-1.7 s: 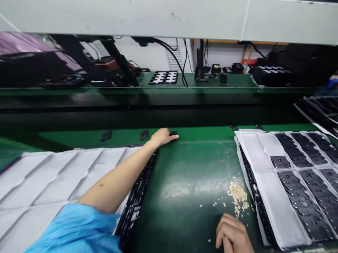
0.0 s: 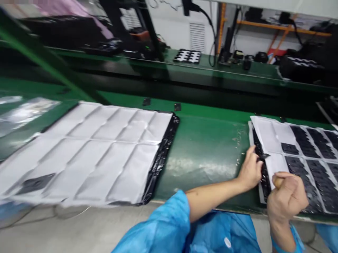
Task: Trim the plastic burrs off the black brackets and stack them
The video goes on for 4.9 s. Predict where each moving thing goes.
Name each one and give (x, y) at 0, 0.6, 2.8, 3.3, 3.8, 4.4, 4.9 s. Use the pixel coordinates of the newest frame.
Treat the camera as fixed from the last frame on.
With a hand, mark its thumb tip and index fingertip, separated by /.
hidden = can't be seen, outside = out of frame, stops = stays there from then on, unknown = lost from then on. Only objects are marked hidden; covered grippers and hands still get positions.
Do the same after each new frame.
black plastic bracket: (262, 157) (248, 152) hidden (240, 138) stops
red plastic scrap tray: hidden outside outside outside outside (293, 209) (255, 235)
left hand: (261, 164)/(262, 161) (247, 153)/(247, 146) unknown
right hand: (292, 177)/(276, 175) (245, 194)/(240, 180) outside outside outside unknown

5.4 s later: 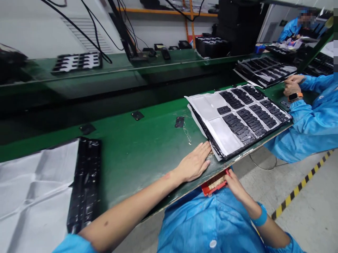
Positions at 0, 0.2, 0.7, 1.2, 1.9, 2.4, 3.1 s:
red plastic scrap tray: (220, 184) (217, 183) (220, 180) (219, 177) (231, 174) (226, 180) (221, 180)
pile of beige plastic scraps: (208, 154) (209, 159) (214, 171) hidden hidden hidden hidden
left hand: (210, 163)/(213, 148) (212, 172)/(217, 156) (203, 159)/(203, 145) (231, 200)/(232, 176) (229, 184)/(229, 168) (218, 181)/(224, 170) (175, 129)/(173, 122)

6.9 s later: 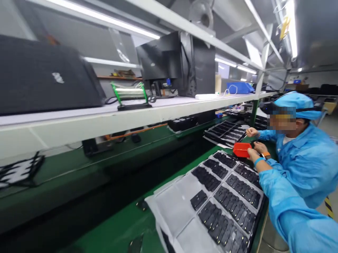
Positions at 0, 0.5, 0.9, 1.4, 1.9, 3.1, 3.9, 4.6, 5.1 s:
black plastic bracket: (135, 245) (135, 245) (135, 245) (135, 245) outside outside stops
black plastic bracket: outside outside (85, 249) outside outside stops
black plastic bracket: (142, 205) (142, 205) (142, 205) (156, 195) hidden outside outside outside outside

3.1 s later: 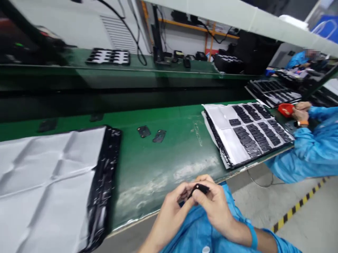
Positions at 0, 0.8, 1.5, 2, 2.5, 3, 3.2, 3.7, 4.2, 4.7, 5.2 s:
black plastic bracket: (199, 190) (189, 161) (193, 158) (190, 158) (187, 151) (184, 151) (186, 151) (187, 153) (190, 153) (192, 154) (214, 134)
left hand: (199, 193)/(197, 199) (187, 164)/(188, 174) (192, 164)/(194, 169) (189, 162)/(190, 171) (186, 156)/(187, 162) (183, 153)/(183, 161) (182, 153)/(185, 161) (180, 151)/(181, 163) (184, 150)/(184, 162) (187, 157)/(187, 164) (191, 167)/(197, 160)
right hand: (194, 193)/(190, 188) (195, 156)/(189, 160) (198, 152)/(191, 160) (194, 154)/(188, 160) (191, 148)/(188, 152) (192, 156)/(189, 151) (190, 152)/(189, 158) (191, 155)/(191, 165) (194, 155)/(194, 165) (196, 154)/(197, 166) (219, 139)/(214, 140)

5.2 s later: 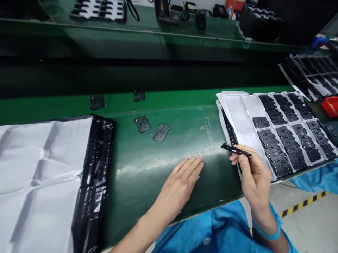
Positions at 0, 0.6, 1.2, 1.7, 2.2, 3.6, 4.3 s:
black plastic bracket: (236, 150) (215, 162) (206, 173) (204, 176) (203, 177) (198, 182) (195, 182)
left hand: (197, 178)/(205, 167) (192, 166)/(195, 146) (204, 175)/(205, 184) (203, 177)/(202, 189) (199, 178)/(198, 191) (191, 178)/(192, 194) (190, 174)/(185, 191)
right hand: (242, 155)/(233, 153) (221, 161)/(218, 172) (214, 166)/(209, 170) (212, 169)/(207, 172) (210, 168)/(207, 174) (206, 174)/(202, 179) (204, 182)/(198, 178)

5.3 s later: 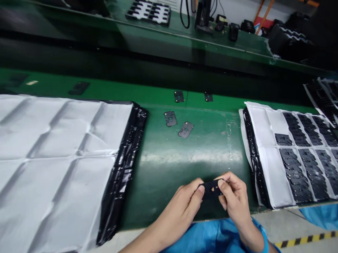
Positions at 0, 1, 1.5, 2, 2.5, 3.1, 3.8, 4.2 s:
black plastic bracket: (185, 129) (188, 133) (197, 147) (211, 158) (214, 171) (223, 171) (231, 168) (229, 171)
black plastic bracket: (212, 189) (174, 148) stops
left hand: (206, 185)/(202, 201) (167, 144)/(167, 143) (178, 133)/(178, 128) (191, 140)/(191, 133) (207, 176)/(204, 195) (219, 173)/(215, 191) (223, 170)/(222, 183) (221, 164)/(222, 175)
right hand: (219, 177)/(216, 188) (193, 137)/(184, 128) (196, 149)/(193, 151) (211, 159)/(209, 163) (223, 166)/(212, 171) (230, 169)/(221, 173) (237, 168)/(234, 182) (232, 173)/(229, 186)

